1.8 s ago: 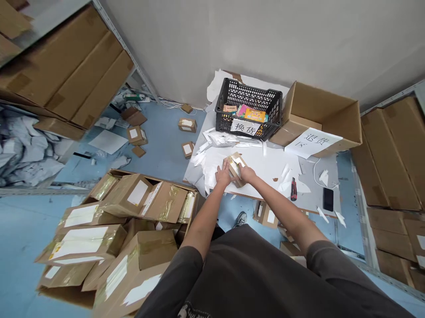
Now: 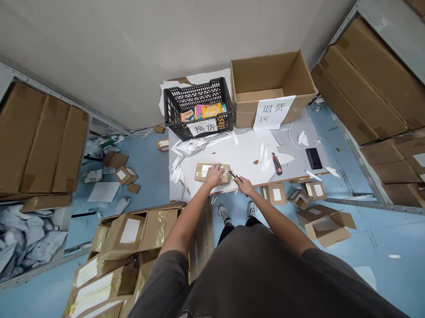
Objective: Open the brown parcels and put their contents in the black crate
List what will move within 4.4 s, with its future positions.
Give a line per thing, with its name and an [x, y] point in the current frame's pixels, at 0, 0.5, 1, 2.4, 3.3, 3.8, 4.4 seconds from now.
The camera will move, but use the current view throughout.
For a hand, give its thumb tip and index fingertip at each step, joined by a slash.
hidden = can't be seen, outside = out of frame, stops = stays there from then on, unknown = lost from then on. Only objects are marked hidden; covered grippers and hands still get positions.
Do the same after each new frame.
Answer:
yellow and black utility knife: [236, 178] [234, 175] [237, 181] [242, 177] [239, 173] [240, 168] [234, 180]
left hand: [222, 182]/[224, 173] [222, 183]/[224, 174] [223, 183]/[223, 166] [217, 172]/[222, 164] [219, 173]/[221, 168] [218, 173]/[219, 168] [214, 176]/[212, 168]
right hand: [236, 178]/[237, 184] [234, 176]/[237, 176] [234, 178]/[236, 185] [240, 179]/[240, 177] [236, 175]/[237, 172] [236, 170]/[236, 166] [226, 180]/[231, 183]

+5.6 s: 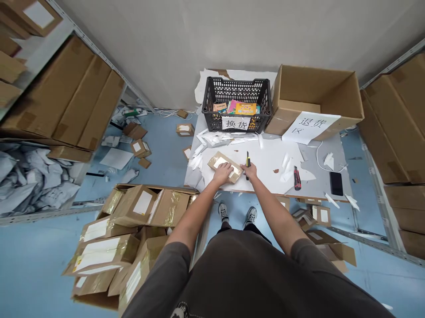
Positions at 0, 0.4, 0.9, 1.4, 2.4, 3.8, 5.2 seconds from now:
yellow and black utility knife: [248, 163] [252, 174] [248, 175] [256, 179] [253, 174] hidden [270, 174]
left hand: [230, 179]/[233, 171] [236, 178]/[235, 165] [235, 177]/[235, 164] [232, 170]/[237, 162] [234, 168]/[237, 162] [235, 169]/[236, 163] [222, 174]/[222, 174]
right hand: [240, 163]/[245, 165] [248, 176]/[253, 179] [246, 176]/[251, 179] [253, 176]/[256, 183] [250, 175]/[251, 173] unknown

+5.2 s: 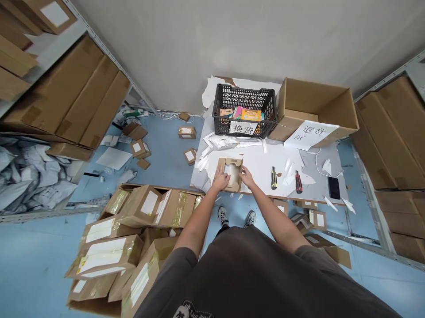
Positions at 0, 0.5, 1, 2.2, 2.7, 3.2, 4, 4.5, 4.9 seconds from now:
small brown cardboard parcel: [230, 174] [232, 175] [234, 173] [237, 173] [216, 166] [204, 168] stops
yellow picture book: hidden hidden hidden [239, 165] [245, 166] [252, 169] [250, 167] [237, 167] [240, 168]
white foam wrapping sheet: [231, 172] [231, 172] [232, 174] [238, 165] [245, 167] [255, 166] [263, 167] [257, 170] [260, 170]
left hand: [230, 176]/[229, 176] [230, 197]/[229, 182] [236, 197]/[232, 188] [237, 194]/[236, 189] [215, 184]/[214, 184] [250, 182]/[252, 175] [256, 173]/[253, 165] [244, 177]/[239, 168] [244, 174]/[246, 172]
right hand: [237, 173]/[240, 166] [245, 175]/[249, 173] [238, 169]/[232, 158] [237, 176]/[240, 169] [252, 167]/[253, 159] [257, 170]/[259, 168] [266, 178]/[264, 178] [270, 178]/[268, 177] [273, 179]/[271, 179]

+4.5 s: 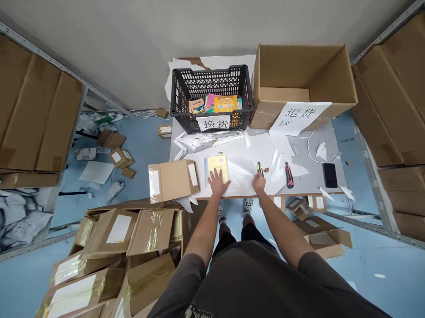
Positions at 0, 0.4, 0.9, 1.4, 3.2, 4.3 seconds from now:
yellow picture book: [217, 170] [220, 171] [228, 171] [223, 169] [224, 172] [229, 140]
white foam wrapping sheet: [238, 172] [241, 173] [250, 174] [245, 172] [231, 175] [231, 175]
left hand: [227, 180]/[220, 170] [226, 177]/[228, 174] [239, 180]/[232, 170] [222, 176]/[217, 166] [223, 174]/[217, 171] [222, 161]/[200, 137]
right hand: [256, 176]/[254, 175] [260, 177]/[258, 177] [266, 179]/[264, 179] unknown

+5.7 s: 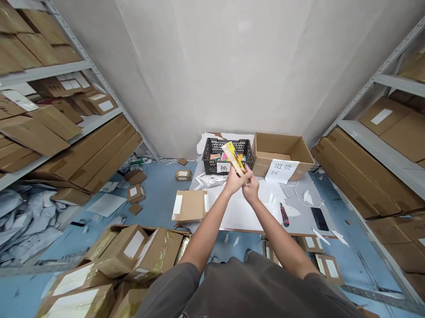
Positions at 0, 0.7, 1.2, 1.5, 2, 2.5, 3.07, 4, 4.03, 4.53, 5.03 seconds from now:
small brown cardboard parcel: [190, 206] [190, 206] [190, 206] [190, 206] [190, 206] [190, 206] [190, 206] [192, 205] [193, 205] [206, 211] [214, 210]
yellow picture book: [234, 159] [239, 158] [229, 148] [228, 157] stops
white foam wrapping sheet: [244, 212] [244, 212] [244, 212] [244, 212] [244, 212] [241, 208] [248, 211] [212, 205] [211, 205] [202, 193] [204, 201]
left hand: [248, 171]/[239, 160] [233, 165]/[224, 150] [230, 156]/[227, 142] [222, 156]/[221, 142] [222, 172]/[220, 159] [226, 215]/[225, 204] [226, 219]/[227, 216] [184, 215]/[174, 211] [185, 214]/[176, 211] [217, 218]/[218, 211] [202, 223]/[207, 216]
right hand: [240, 177]/[243, 165] [231, 177]/[241, 160] [229, 156]/[232, 144] [232, 154]/[235, 144] [239, 173]/[242, 163] [254, 216]/[258, 208] [271, 222]/[270, 226] [217, 203]/[219, 196] [216, 202]/[218, 196] [212, 195]/[213, 193] unknown

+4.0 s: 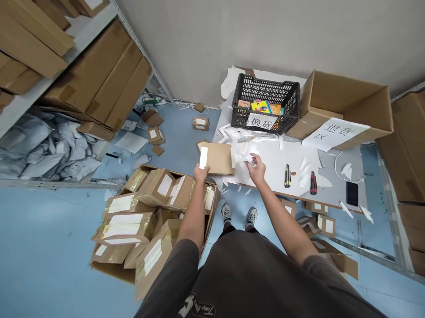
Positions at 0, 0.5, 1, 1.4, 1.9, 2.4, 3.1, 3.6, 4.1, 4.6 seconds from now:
small brown cardboard parcel: [216, 158] [230, 167] [241, 168] [235, 158] [232, 155] [320, 164] [402, 263] hidden hidden hidden
white foam wrapping sheet: [243, 164] [236, 148] [234, 158] [233, 164] [233, 156] [311, 164] [383, 256] hidden hidden hidden
taped brown parcel with white labels: [125, 227] [125, 227] [125, 227] [125, 227] [125, 227] [125, 227] [125, 227] [125, 227] [132, 222] [146, 218]
left hand: [209, 166]/[199, 161] [244, 177]/[244, 169] [228, 178]/[233, 172] [225, 165]/[226, 165] [228, 171]/[229, 172] [310, 185]/[308, 186] [391, 244]/[408, 244] [295, 189]/[298, 173] [130, 261]/[104, 257] [138, 256]/[116, 255]
right hand: [248, 162]/[250, 155] [244, 153]/[244, 150] unknown

